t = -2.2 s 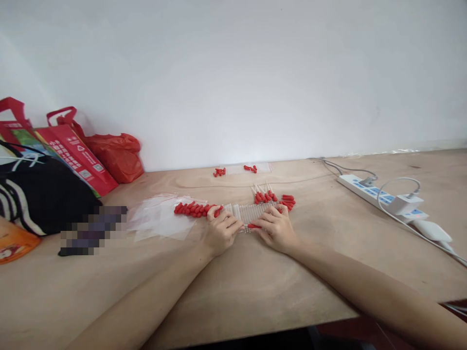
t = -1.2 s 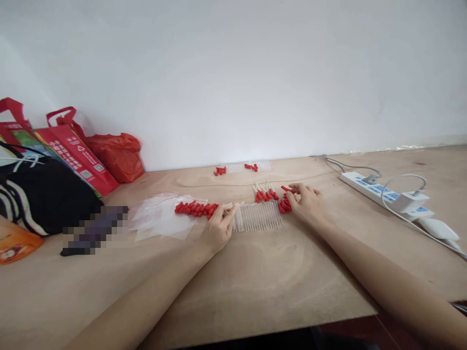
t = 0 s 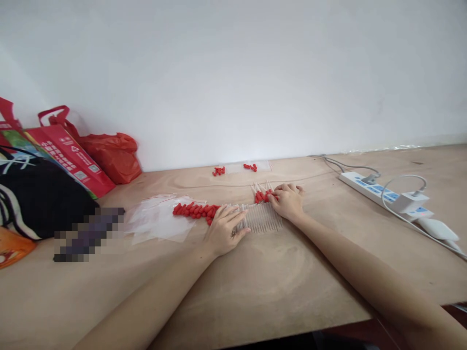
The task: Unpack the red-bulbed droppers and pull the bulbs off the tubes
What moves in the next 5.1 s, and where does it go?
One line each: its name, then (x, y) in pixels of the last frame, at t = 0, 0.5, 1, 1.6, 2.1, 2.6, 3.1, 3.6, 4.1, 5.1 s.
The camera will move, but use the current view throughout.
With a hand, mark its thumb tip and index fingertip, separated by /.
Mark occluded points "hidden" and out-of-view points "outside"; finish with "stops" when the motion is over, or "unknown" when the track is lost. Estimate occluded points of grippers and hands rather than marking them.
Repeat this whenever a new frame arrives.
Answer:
red rubber bulb: (271, 194) (258, 222) (254, 232) (257, 231) (290, 190) (291, 197) hidden hidden hidden hidden
clear dropper tube: (269, 187) (245, 223) (244, 233) (247, 232) (243, 204) (255, 216) hidden hidden hidden hidden
red rubber bulb: hidden hidden hidden hidden hidden hidden hidden (262, 196) (270, 220) (257, 235)
clear dropper tube: hidden hidden hidden hidden hidden hidden hidden hidden (254, 220) (249, 235)
left hand: (248, 229)/(249, 213) (244, 223)/(248, 220) (243, 230)/(242, 233) (242, 231)/(240, 232) (236, 215)/(245, 204) (257, 227)/(260, 215) (254, 238)/(258, 221) (252, 235)/(251, 216) (244, 229)/(246, 211) (245, 229)/(243, 234)
right hand: (270, 194)/(272, 198) (264, 224)/(258, 220) (257, 233)/(255, 231) (263, 230)/(263, 232) (292, 193)/(290, 191) (288, 198)/(290, 201) (272, 195)/(273, 197) (261, 191)/(264, 196) (268, 219)/(269, 220) (266, 233)/(268, 236)

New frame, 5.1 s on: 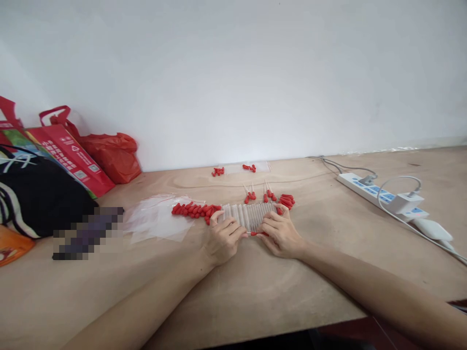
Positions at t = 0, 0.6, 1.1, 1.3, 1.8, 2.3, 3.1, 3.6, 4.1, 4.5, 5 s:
red rubber bulb: (255, 234) (288, 190) (291, 196) (291, 198) hidden hidden hidden hidden hidden hidden hidden
clear dropper tube: (246, 234) (245, 202) (254, 216) hidden hidden hidden hidden hidden hidden hidden hidden
red rubber bulb: hidden hidden hidden hidden hidden (250, 198) (256, 228) (258, 231) (291, 190) (290, 195) hidden
clear dropper tube: hidden hidden hidden hidden hidden hidden (246, 229) (248, 232) (246, 203) (257, 213) hidden
pair of clear dropper tubes: hidden hidden hidden hidden hidden hidden (235, 189) (235, 189) (235, 189) (235, 189) (220, 181)
left hand: (242, 229)/(241, 233) (236, 212)/(247, 203) (260, 225)/(257, 220) (261, 237)/(259, 215) (258, 234)/(261, 220) (241, 222)/(244, 211) (242, 228)/(244, 230) (236, 229)/(238, 232) (240, 211)/(244, 208) (263, 222)/(255, 222) (216, 182)/(217, 179)
right hand: (263, 233)/(265, 236) (292, 192)/(290, 192) (289, 195)/(290, 197) (290, 195)/(290, 197) (273, 191)/(273, 194) (250, 193)/(254, 196) (260, 229)/(256, 226) (265, 230)/(264, 232) (293, 193)/(291, 191) (291, 193)/(291, 195) (286, 195)/(286, 195)

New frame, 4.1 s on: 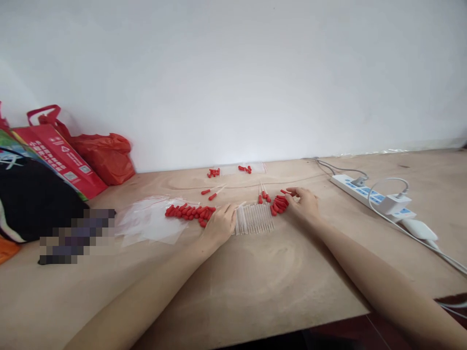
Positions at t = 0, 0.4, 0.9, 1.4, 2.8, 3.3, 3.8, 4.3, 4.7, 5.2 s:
clear dropper tube: (240, 205) (251, 215) hidden hidden hidden hidden hidden hidden hidden hidden
pair of red rubber bulbs: (209, 194) (209, 194) (207, 187) (206, 183) (236, 231) (234, 242) (192, 216) (166, 210) (157, 214) (170, 213)
pair of clear dropper tubes: (217, 189) (217, 189) (214, 183) (217, 184) (245, 231) (244, 239) (264, 212) (253, 217) (258, 217) hidden
left hand: (234, 213)/(239, 210) (257, 224)/(249, 225) (211, 184)/(212, 181) (210, 187)/(207, 187) (238, 231)/(244, 228) (233, 244)/(232, 247) (189, 223)/(195, 213) (171, 212)/(166, 210) (167, 209)/(165, 208) (262, 202)/(251, 203)
right hand: (287, 194)/(285, 193) (286, 195)/(286, 197) (280, 197)/(280, 197) (284, 193)/(282, 198) (251, 231)/(245, 223) (251, 238)/(250, 239) (269, 218)/(262, 213) (255, 216)/(253, 213) (261, 208)/(262, 217) (280, 196)/(277, 207)

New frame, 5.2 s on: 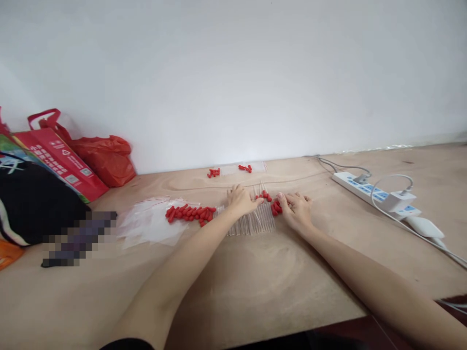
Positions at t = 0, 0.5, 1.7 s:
red rubber bulb: (256, 198) (237, 203) (203, 216)
clear dropper tube: (255, 190) (248, 195) (267, 208)
left hand: (262, 201)/(251, 203) (237, 208)/(233, 208) (198, 222)/(203, 216)
right hand: (280, 196)/(277, 206) (268, 207)/(267, 196) (273, 213)/(267, 211)

